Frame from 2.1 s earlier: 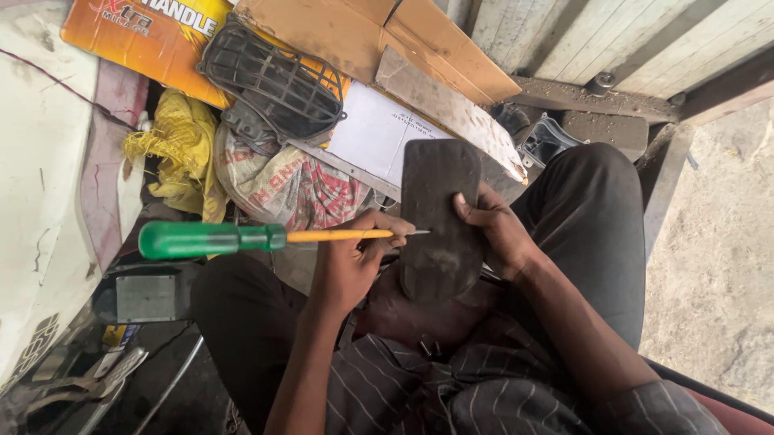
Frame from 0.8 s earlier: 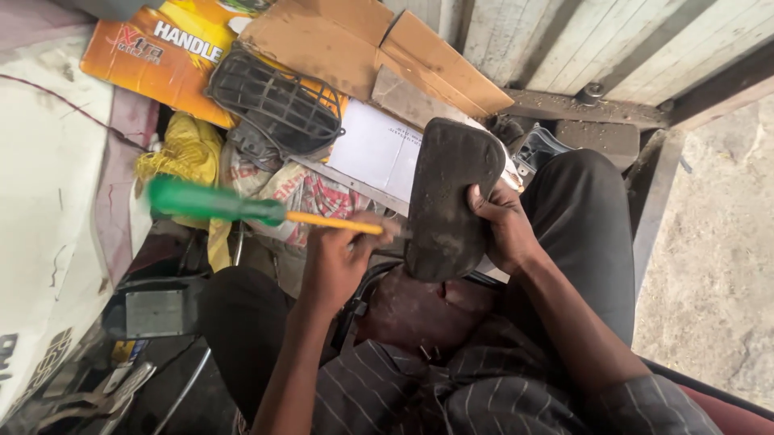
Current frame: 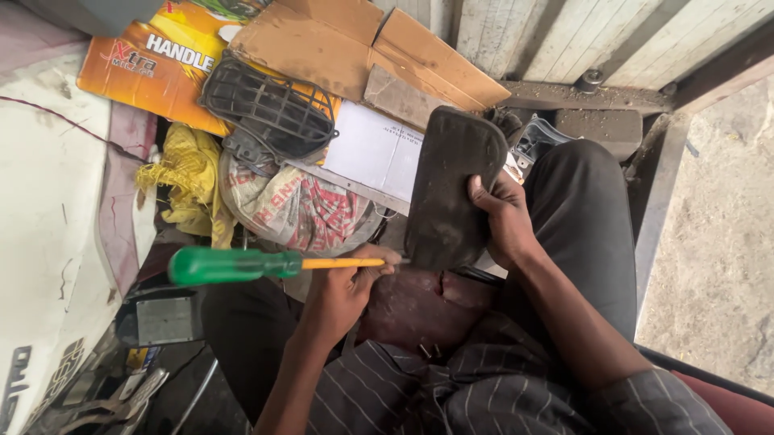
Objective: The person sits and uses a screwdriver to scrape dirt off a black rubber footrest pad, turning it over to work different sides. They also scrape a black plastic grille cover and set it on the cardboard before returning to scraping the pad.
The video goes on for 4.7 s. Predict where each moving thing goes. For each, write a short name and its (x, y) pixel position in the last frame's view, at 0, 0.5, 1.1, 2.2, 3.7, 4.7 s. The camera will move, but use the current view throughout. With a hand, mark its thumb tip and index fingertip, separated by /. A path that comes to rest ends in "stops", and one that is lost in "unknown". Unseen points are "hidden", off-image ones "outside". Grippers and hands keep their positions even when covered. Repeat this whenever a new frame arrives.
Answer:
green-handled screwdriver with yellow shaft: (288, 263) (293, 263) (292, 268) (298, 264) (299, 253) (295, 252)
left hand: (385, 264)/(394, 254) (388, 246)/(399, 236) (383, 248)/(393, 235) (387, 236)/(396, 229) (375, 255)/(389, 243) (378, 245)/(390, 232)
right hand: (472, 177)/(459, 174) (432, 218)/(440, 174) (436, 220)/(431, 207) (440, 211)/(433, 204) (437, 223)/(433, 208) (438, 220)/(433, 205)

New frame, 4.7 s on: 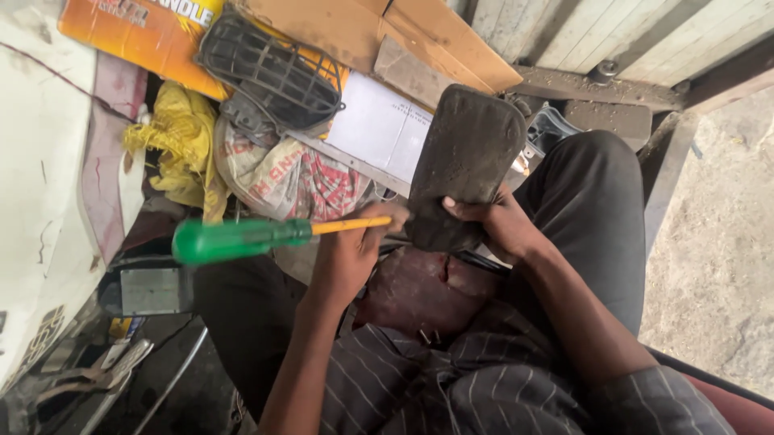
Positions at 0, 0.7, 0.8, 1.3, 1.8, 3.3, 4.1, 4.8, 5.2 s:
green-handled screwdriver with yellow shaft: (298, 231) (254, 245) (282, 226) (280, 173) (285, 122) (251, 115) (259, 225) (371, 239) (353, 281)
black rubber footrest pad: (463, 168) (459, 167) (460, 171) (454, 175) (445, 187) (428, 234) (443, 175) (461, 149) (453, 141)
left hand: (384, 227)/(397, 214) (393, 186)/(399, 173) (399, 177)/(411, 164) (409, 154)/(421, 145) (412, 167)/(420, 161) (386, 142)/(396, 137) (422, 186)/(427, 182) (461, 222)/(479, 210) (446, 222)/(468, 212)
right hand: (447, 203)/(442, 187) (446, 204)/(440, 190) (446, 209)/(440, 191) (445, 211)/(435, 193) (447, 214)/(438, 187) (436, 261)/(414, 201) (452, 181)/(436, 193) (484, 150)/(458, 156) (471, 146)/(451, 147)

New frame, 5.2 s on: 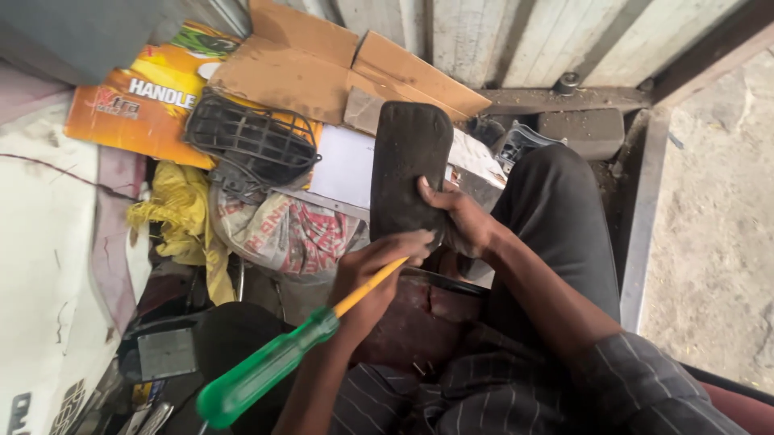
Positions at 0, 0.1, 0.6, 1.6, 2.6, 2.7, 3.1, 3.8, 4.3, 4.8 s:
green-handled screwdriver with yellow shaft: (322, 324) (342, 310) (314, 310) (327, 313) (302, 330) (314, 312) (307, 330) (327, 332) (317, 304) (175, 341)
black rubber footrest pad: (409, 179) (407, 179) (412, 183) (408, 186) (419, 184) (421, 187) (420, 188) (422, 186) (420, 187) (384, 223)
left hand: (406, 256)/(421, 245) (408, 256)/(426, 240) (394, 238)/(409, 222) (396, 250)/(415, 228) (405, 243)/(421, 229) (404, 241)/(420, 222) (399, 245)/(415, 231) (395, 259)/(409, 242) (389, 252)/(400, 237) (306, 286)/(310, 279)
right hand: (424, 182)/(409, 184) (423, 183)/(408, 189) (427, 183)/(411, 188) (425, 187)/(406, 199) (447, 166)/(414, 188) (448, 168)/(413, 189) (449, 170)/(415, 189) (451, 171)/(416, 186) (442, 177)/(411, 190) (408, 262)/(390, 237)

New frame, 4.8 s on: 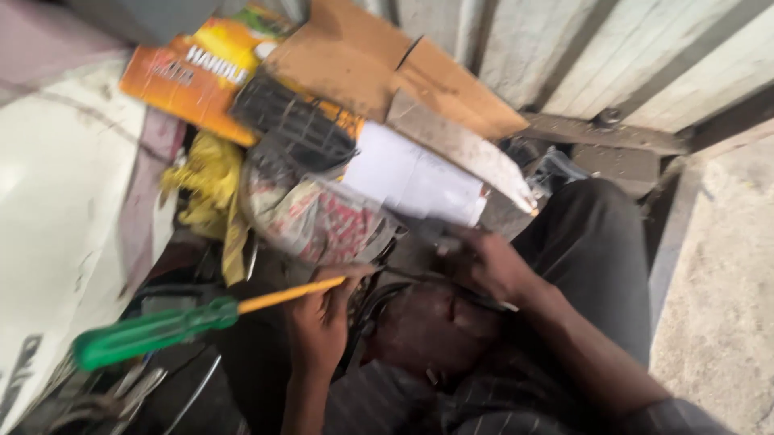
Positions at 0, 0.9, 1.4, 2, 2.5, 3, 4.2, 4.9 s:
green-handled screwdriver with yellow shaft: (224, 312) (199, 338) (201, 343) (206, 333) (283, 367) (251, 305) (201, 316) (224, 339)
black rubber footrest pad: (429, 230) (432, 210) (406, 272) (444, 209) (451, 228) (445, 246) (447, 270) (445, 262)
left hand: (353, 279)/(357, 273) (345, 286)/(348, 279) (332, 293)/(336, 285) (353, 281)/(357, 272) (407, 282)/(414, 272) (386, 251)/(395, 250) (348, 260)/(354, 259) (372, 279)/(381, 275)
right hand: (449, 272)/(432, 245) (439, 263)/(437, 242) (432, 290)/(428, 286) (470, 202)/(449, 205) (453, 238)/(446, 218) (455, 258)/(440, 225) (465, 268)/(440, 239) (461, 262)/(437, 236)

